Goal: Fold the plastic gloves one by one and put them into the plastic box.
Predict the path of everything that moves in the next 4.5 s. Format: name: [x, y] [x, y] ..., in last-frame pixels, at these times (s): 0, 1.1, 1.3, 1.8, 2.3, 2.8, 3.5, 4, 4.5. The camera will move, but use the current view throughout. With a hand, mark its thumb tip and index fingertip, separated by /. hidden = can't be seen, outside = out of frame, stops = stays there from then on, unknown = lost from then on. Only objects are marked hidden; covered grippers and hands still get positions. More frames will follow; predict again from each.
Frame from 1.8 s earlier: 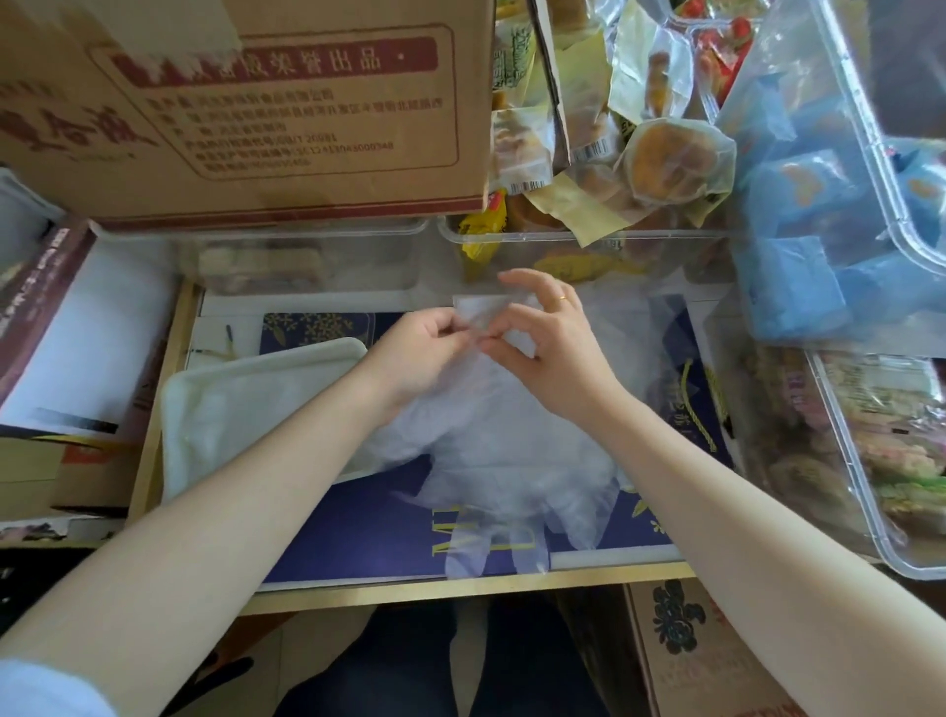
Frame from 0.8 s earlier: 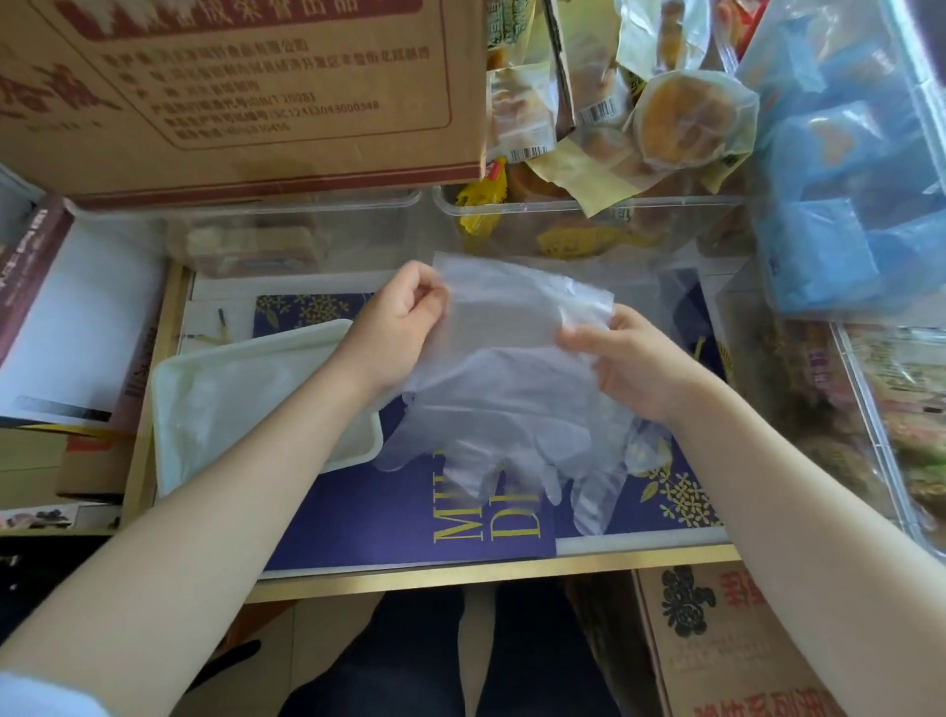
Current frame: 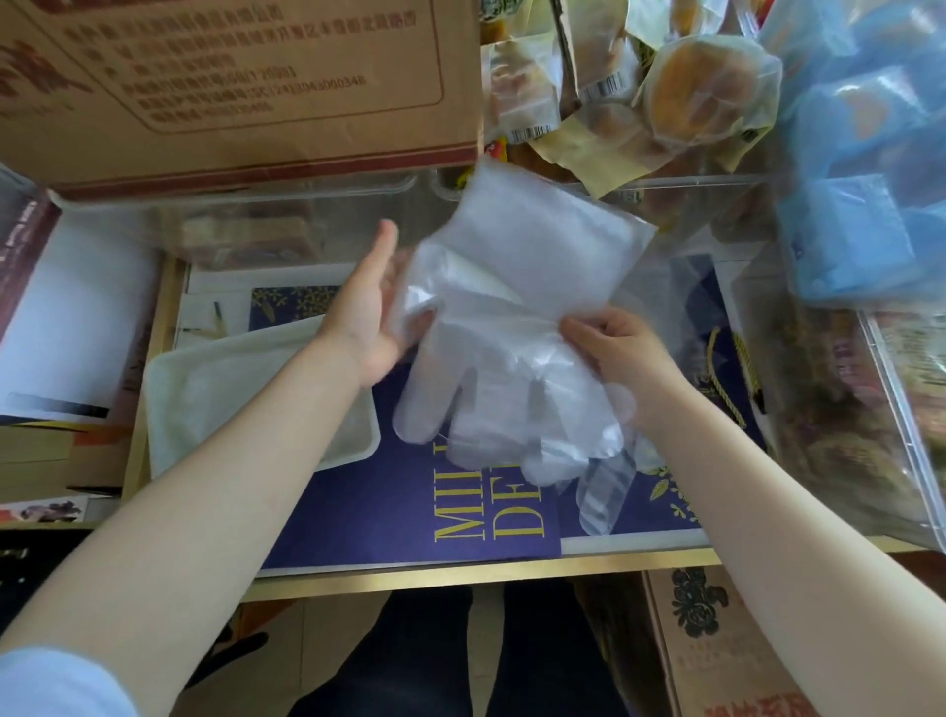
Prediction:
clear plastic glove: [510, 325] [520, 351] [519, 346] [481, 352] [337, 391] [181, 420] [206, 402] [225, 393] [171, 396]
left hand: [411, 227]/[442, 251] [447, 311]/[469, 313] [416, 252]/[465, 281] [491, 329]/[455, 262] [373, 318]/[382, 310] [176, 345]/[207, 381] [235, 462]/[236, 420] [290, 442]/[281, 376] [360, 384]/[353, 389]
right hand: [560, 323]/[552, 325] [611, 347]/[584, 355] [579, 338]/[573, 367] [501, 349]/[509, 350] [390, 360]/[432, 351] [306, 351]/[304, 338] [297, 424]/[274, 363] [316, 420]/[300, 385] [522, 346]/[553, 311]

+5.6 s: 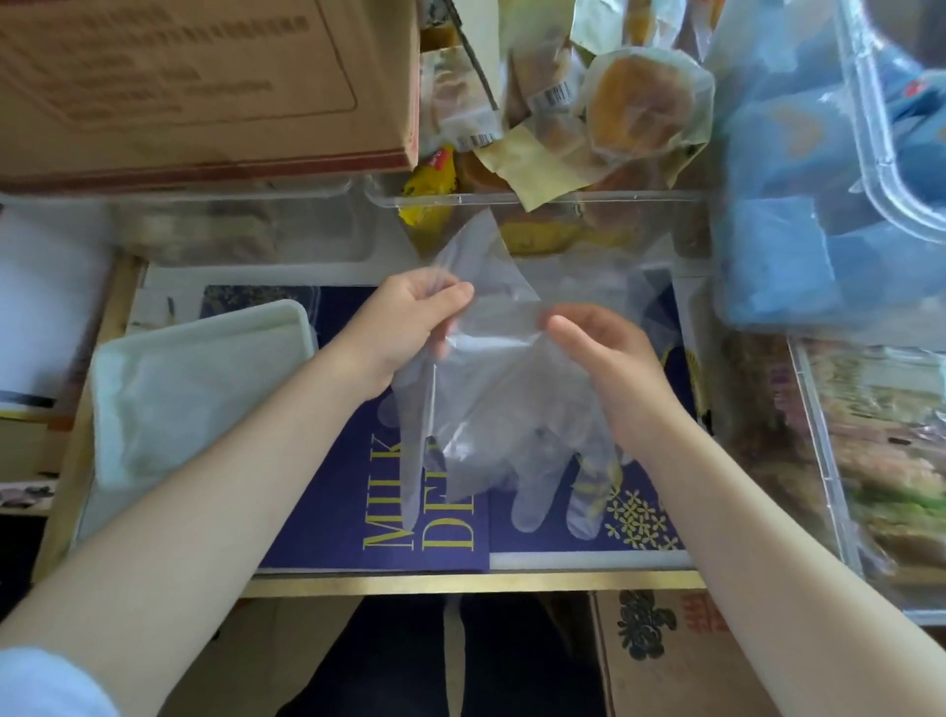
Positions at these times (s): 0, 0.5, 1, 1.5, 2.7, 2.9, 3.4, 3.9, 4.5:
clear plastic glove: [480, 370] [453, 389] [411, 459] [400, 446] [442, 382] [437, 395] [468, 397] [496, 337] [507, 319]
clear plastic glove: hidden hidden [531, 361] [539, 377] [605, 447] [590, 449] [572, 432] hidden hidden
left hand: [469, 287]/[467, 309] [372, 312]/[385, 316] [447, 361]/[461, 346] [428, 353]/[454, 350] [439, 217]/[482, 237] [503, 242]/[546, 251] [443, 186]/[494, 258] [416, 324]/[397, 301] [354, 224]/[405, 292]
right hand: [544, 321]/[543, 315] [537, 341]/[533, 353] [594, 330]/[618, 289] [581, 298]/[580, 305] [524, 230]/[522, 224] [493, 265]/[494, 258] [499, 251]/[512, 256] [579, 185]/[554, 168] [564, 149]/[544, 178]

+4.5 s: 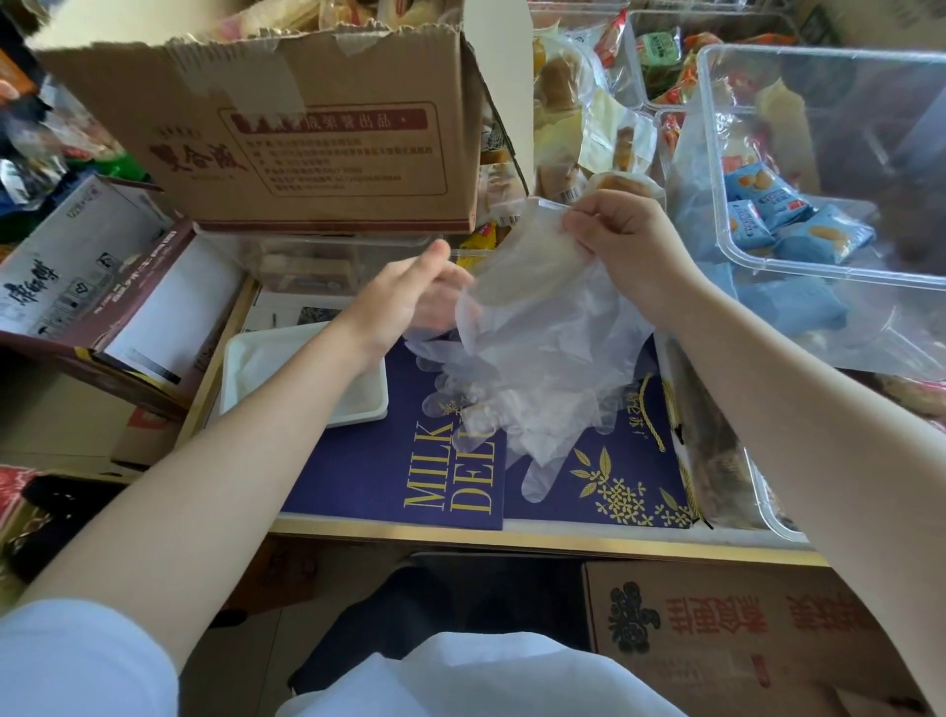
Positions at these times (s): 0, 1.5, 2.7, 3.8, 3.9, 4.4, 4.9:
clear plastic glove: [532, 310] [426, 360] [467, 404] [421, 397] [421, 359] [481, 344] [466, 350]
clear plastic glove: hidden hidden [538, 352] [552, 344] [550, 339] [516, 349] hidden
left hand: [457, 245]/[477, 286] [412, 276]/[419, 284] [496, 350]/[497, 353] [406, 310]/[409, 322] [389, 274]/[395, 288] [463, 284]/[465, 288] [487, 325]/[494, 295]
right hand: [569, 218]/[557, 231] [481, 365]/[507, 373] [528, 358]/[532, 360] [613, 284]/[600, 300] [604, 274]/[593, 291] [536, 294]/[515, 302] [533, 287]/[481, 308]

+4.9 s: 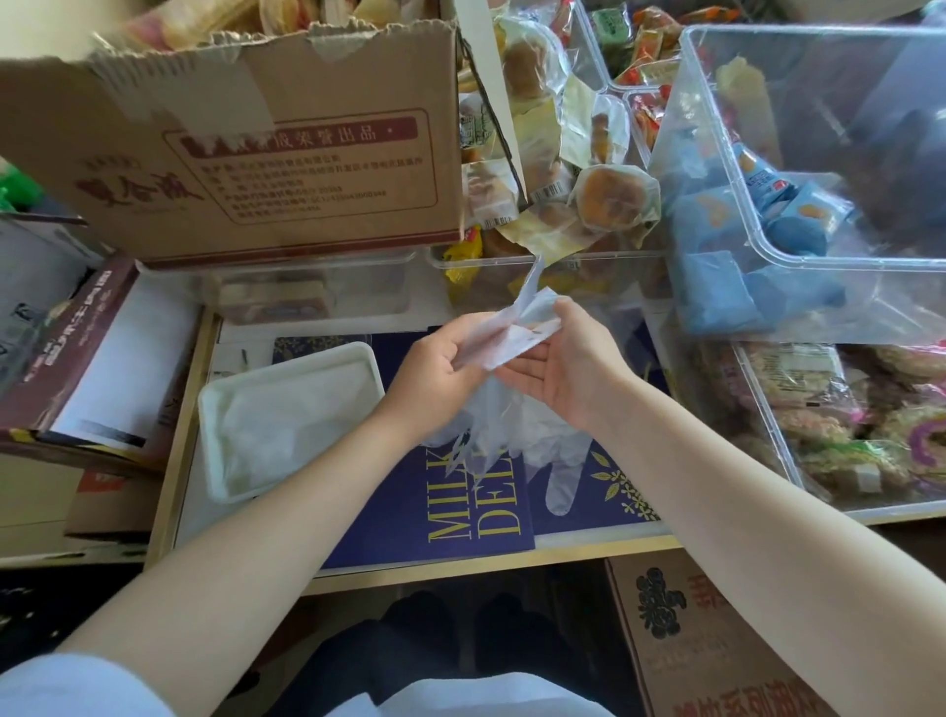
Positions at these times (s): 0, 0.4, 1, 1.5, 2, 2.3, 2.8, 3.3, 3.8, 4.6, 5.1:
clear plastic glove: [488, 377] [472, 398] [514, 406] [511, 398] [501, 401] [505, 417] [497, 465] [502, 472] [525, 460] [508, 462] [461, 440]
clear plastic glove: hidden hidden hidden hidden hidden hidden hidden [562, 336] [562, 336] [580, 380] [560, 382]
left hand: [511, 350]/[511, 315] [478, 327]/[504, 325] [458, 393]/[450, 403] [481, 339]/[489, 355] [445, 336]/[452, 342] [452, 357]/[450, 374] [486, 379]/[472, 395] [512, 394]/[492, 405] [540, 383]/[527, 395] [517, 392]/[523, 394] [427, 353]/[415, 370]
right hand: [549, 300]/[495, 329] [568, 282]/[574, 259] [537, 327]/[566, 350] [527, 340]/[551, 364] [532, 410]/[525, 404] [537, 416]/[552, 427] [570, 375]/[587, 358] [573, 382]/[603, 347] [578, 383]/[582, 380] [558, 359]/[559, 356] [601, 317]/[586, 329]

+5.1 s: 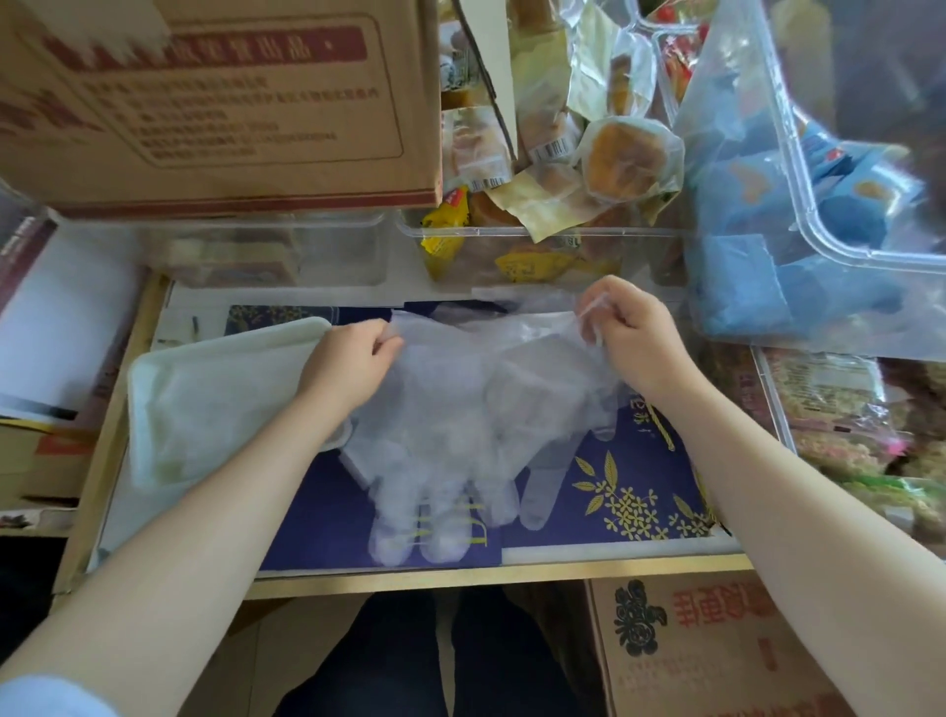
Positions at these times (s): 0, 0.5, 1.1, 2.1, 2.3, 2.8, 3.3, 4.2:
clear plastic glove: [429, 436] [477, 401] [491, 406] [448, 436] [450, 447] [453, 480] [470, 434] [464, 447]
clear plastic glove: hidden hidden hidden hidden [527, 349] [527, 360] [567, 345] [551, 489]
left hand: [394, 335]/[380, 354] [479, 299]/[488, 316] [491, 352]/[470, 346] [415, 329]/[415, 351] [446, 359]/[451, 368] [482, 388]/[469, 399] [509, 355]/[502, 360] [412, 318]/[427, 333]
right hand: [599, 307]/[579, 319] [491, 323]/[496, 333] [506, 302]/[502, 286] [539, 392]/[543, 408] [557, 367]/[580, 339] [573, 333]/[565, 341] [593, 312]/[575, 322] [492, 351]/[486, 366]

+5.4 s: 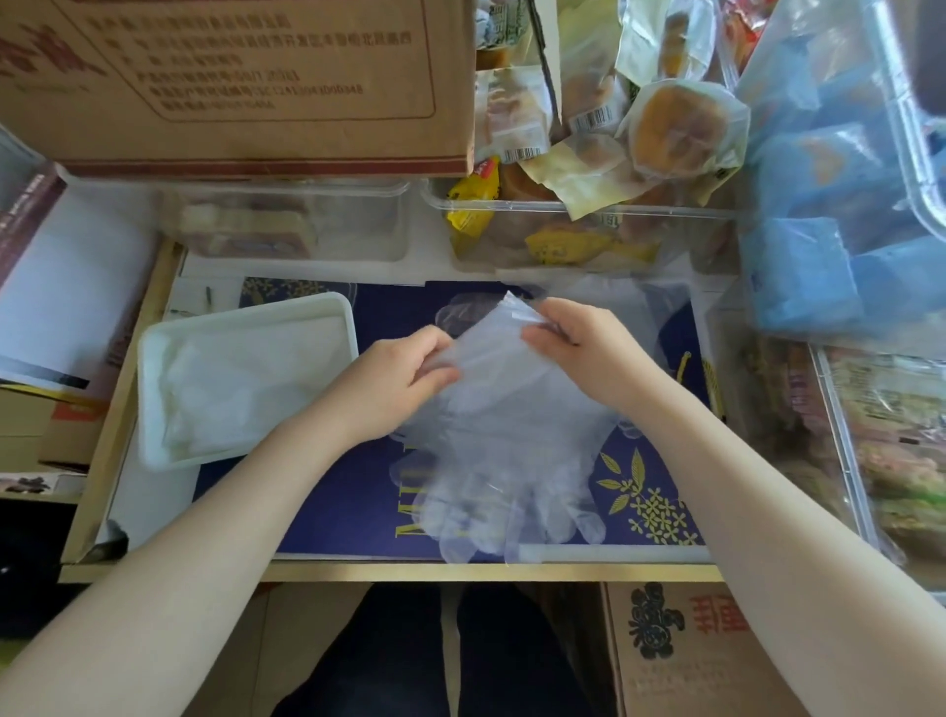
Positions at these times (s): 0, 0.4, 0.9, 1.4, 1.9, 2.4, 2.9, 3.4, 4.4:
clear plastic glove: [495, 421] [497, 428] [543, 354] [527, 376] [530, 391] [540, 366] [495, 370] [450, 371] [269, 378]
left hand: [455, 364]/[450, 361] [503, 348]/[480, 340] [471, 296]/[484, 301] [471, 314]/[489, 303] [471, 365]/[465, 348] [452, 347]/[461, 330] [376, 292]/[445, 308] [454, 331]/[440, 334] [259, 330]/[231, 304]
right hand: [524, 327]/[553, 344] [540, 304]/[559, 343] [668, 288]/[598, 300] [559, 403]/[543, 394] [563, 377]/[563, 362] [587, 369]/[576, 357] [579, 352]/[579, 375] [489, 363]/[493, 306] [258, 325]/[289, 342]

